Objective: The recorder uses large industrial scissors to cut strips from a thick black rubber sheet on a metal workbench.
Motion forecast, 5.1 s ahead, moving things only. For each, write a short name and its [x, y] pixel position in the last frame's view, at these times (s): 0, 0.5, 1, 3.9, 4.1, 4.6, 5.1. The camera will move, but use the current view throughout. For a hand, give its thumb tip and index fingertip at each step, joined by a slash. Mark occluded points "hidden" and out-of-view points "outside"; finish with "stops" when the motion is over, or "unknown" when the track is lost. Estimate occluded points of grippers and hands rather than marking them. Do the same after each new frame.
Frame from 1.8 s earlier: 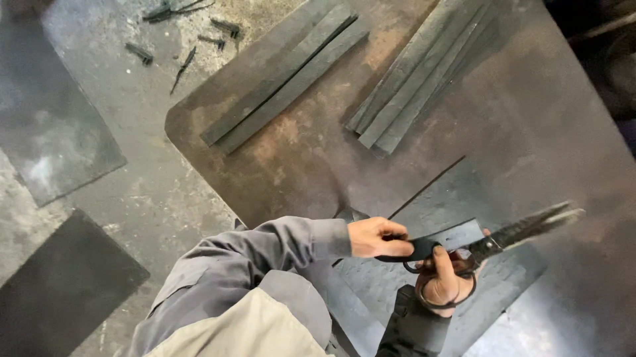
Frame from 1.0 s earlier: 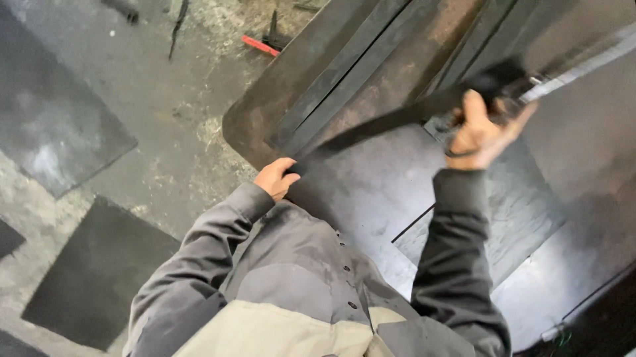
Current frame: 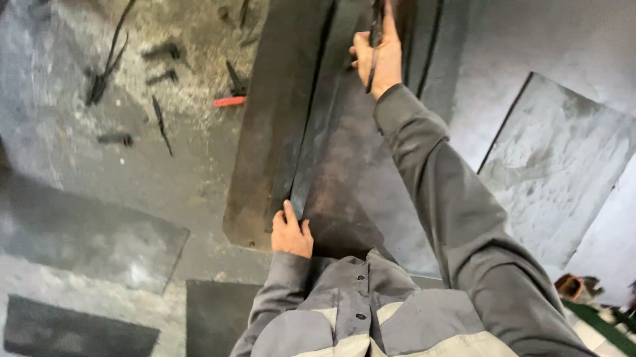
large metal scissors: [377, 25] [423, 149] [438, 233] hidden [414, 242] [433, 238] [439, 239]
black rubber strip: [323, 109] [321, 69] stops
large black rubber sheet: [556, 169] [556, 169] [556, 169] [525, 123] [569, 166] [546, 221] [548, 222]
left hand: [306, 219]/[286, 200] [324, 197]/[308, 183] [389, 197]/[381, 192] [438, 206]/[429, 209] [433, 211]/[425, 215] [423, 209]/[418, 210] [428, 209]/[424, 212]
right hand: [359, 33]/outside [414, 167]/[415, 153] [435, 242]/[438, 228] unknown

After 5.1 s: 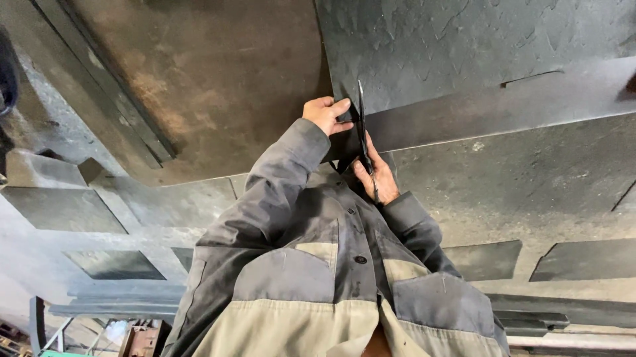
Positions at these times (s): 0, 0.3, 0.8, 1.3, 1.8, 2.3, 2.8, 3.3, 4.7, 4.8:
large metal scissors: [363, 137] [362, 137] [360, 133] [357, 132] [360, 136] [355, 110] [349, 112] [351, 115] [345, 39] [345, 37]
black rubber strip: hidden hidden hidden hidden hidden [344, 110] [335, 101] [337, 94] [352, 92] [348, 89]
large black rubber sheet: [472, 30] [470, 32] [472, 34] [470, 31] [470, 25] [469, 15] [460, 3] outside outside outside
left hand: [346, 100]/[350, 104] [346, 101]/[349, 104] [344, 102]/[347, 105] [344, 103]/[347, 107] [339, 89]/[343, 92] [339, 93]/[344, 96] [328, 66]/[328, 69] [324, 67]/[327, 74] [337, 55]/[339, 65] [336, 56]/[341, 64]
right hand: [354, 163]/[365, 130] [354, 163]/[364, 132] [356, 160]/[363, 132] [353, 158]/[361, 132] [354, 162]/[367, 133] [351, 136]/[361, 105] [348, 141]/[356, 111] [344, 142]/[354, 114] [343, 103]/[350, 65] [342, 101]/[347, 65]

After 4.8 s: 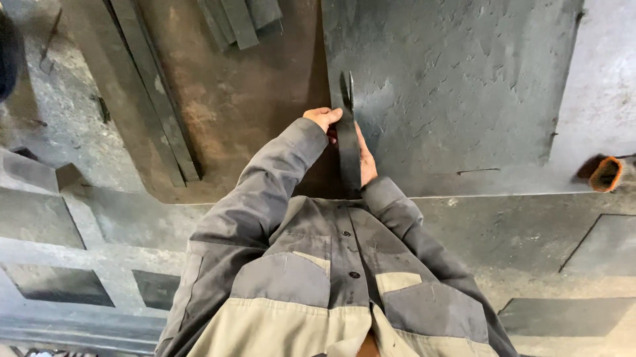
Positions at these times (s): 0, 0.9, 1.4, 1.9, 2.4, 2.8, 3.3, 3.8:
large metal scissors: [352, 99] [354, 95] [352, 83] [352, 64] [349, 44] [351, 49] [345, 11] [348, 53]
black rubber strip: [347, 139] [345, 117] [343, 105] [343, 88] [344, 85] [342, 64] [341, 57] [336, 52]
large black rubber sheet: [449, 64] [460, 49] [463, 45] [463, 35] [467, 39] [469, 31] [468, 31] [468, 39]
left hand: [340, 110]/[343, 117] [341, 83]/[343, 91] [340, 83]/[344, 90] [336, 43]/[340, 54] [337, 47]/[341, 60] [332, 6]/[329, 15] [332, 10]/[336, 22] outside
right hand: [343, 149]/[350, 121] [344, 130]/[357, 99] [338, 122]/[353, 91] [340, 109]/[353, 74] [336, 93]/[350, 59] [337, 93]/[352, 60] [331, 61]/[343, 25] [340, 67]/[347, 31]

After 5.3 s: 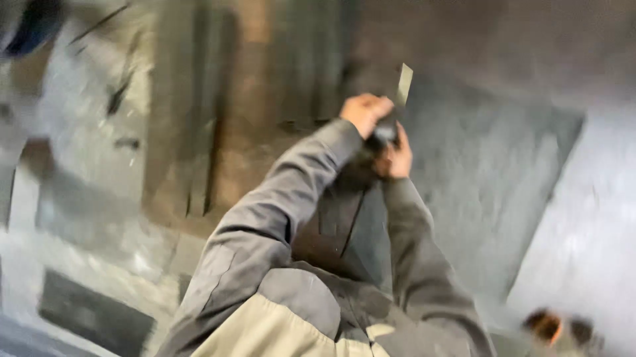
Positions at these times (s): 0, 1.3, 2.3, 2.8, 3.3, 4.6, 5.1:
large metal scissors: [399, 111] [288, 86] [275, 103] [353, 259] [350, 288] [332, 284] [331, 279]
black rubber strip: [373, 144] [230, 170] [204, 154] stops
large black rubber sheet: [477, 188] [477, 188] [477, 188] [477, 188] [425, 196] [406, 261] [407, 256]
left hand: [387, 104]/[386, 110] [224, 238]/[222, 229] [208, 235]/[200, 227] [274, 218]/[271, 208] [333, 233]/[324, 223] [331, 247]/[331, 248] [331, 246]/[331, 246]
right hand: [387, 140]/[395, 122] [266, 117]/[298, 79] [256, 119]/[280, 94] [339, 265]/[351, 253] [339, 300]/[352, 283] [322, 302]/[331, 282] [322, 297]/[331, 280]

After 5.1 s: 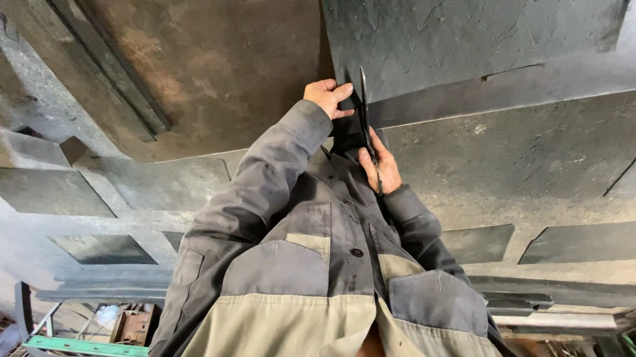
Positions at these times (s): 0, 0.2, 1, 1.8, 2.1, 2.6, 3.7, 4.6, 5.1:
large metal scissors: [365, 125] [365, 126] [362, 126] [355, 101] [358, 92] [351, 65] [351, 22] [352, 39] outside
black rubber strip: hidden hidden [345, 94] [342, 88] [346, 93] [344, 87] [341, 66] [337, 57] [348, 26]
large black rubber sheet: [467, 25] [468, 24] [469, 15] [468, 8] outside outside outside outside outside
left hand: [349, 86]/[352, 87] [350, 87]/[353, 87] [345, 77]/[348, 81] [340, 77]/[344, 84] [337, 65]/[340, 70] [337, 67]/[341, 72] [341, 38]/[346, 47] [341, 16]/[337, 30] outside/[344, 1]
right hand: [360, 151]/[367, 127] [363, 149]/[366, 126] [357, 154]/[371, 125] [352, 130]/[362, 98] [349, 123]/[358, 89] [345, 107]/[357, 74] [341, 81]/[350, 40] [344, 70]/[358, 34] [342, 40]/outside

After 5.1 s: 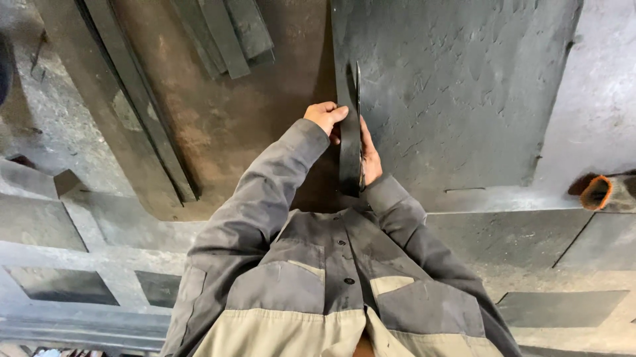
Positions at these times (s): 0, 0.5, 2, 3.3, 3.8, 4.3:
large metal scissors: [360, 114] [354, 108] [360, 32] [364, 16] [355, 11] [368, 30]
black rubber strip: [349, 134] [344, 118] [351, 75] [344, 42] [333, 48] [359, 60]
large black rubber sheet: [457, 74] [454, 71] [464, 54] [469, 56] [469, 66] [469, 66]
left hand: [345, 108]/[347, 116] [343, 94]/[343, 103] [344, 29]/[347, 40] outside outside/[341, 5] [351, 33]/[360, 33]
right hand: [346, 149]/[359, 117] [343, 140]/[359, 111] [345, 77]/[360, 42] [350, 30]/[362, 3] [349, 45]/[363, 15] [366, 53]/[364, 32]

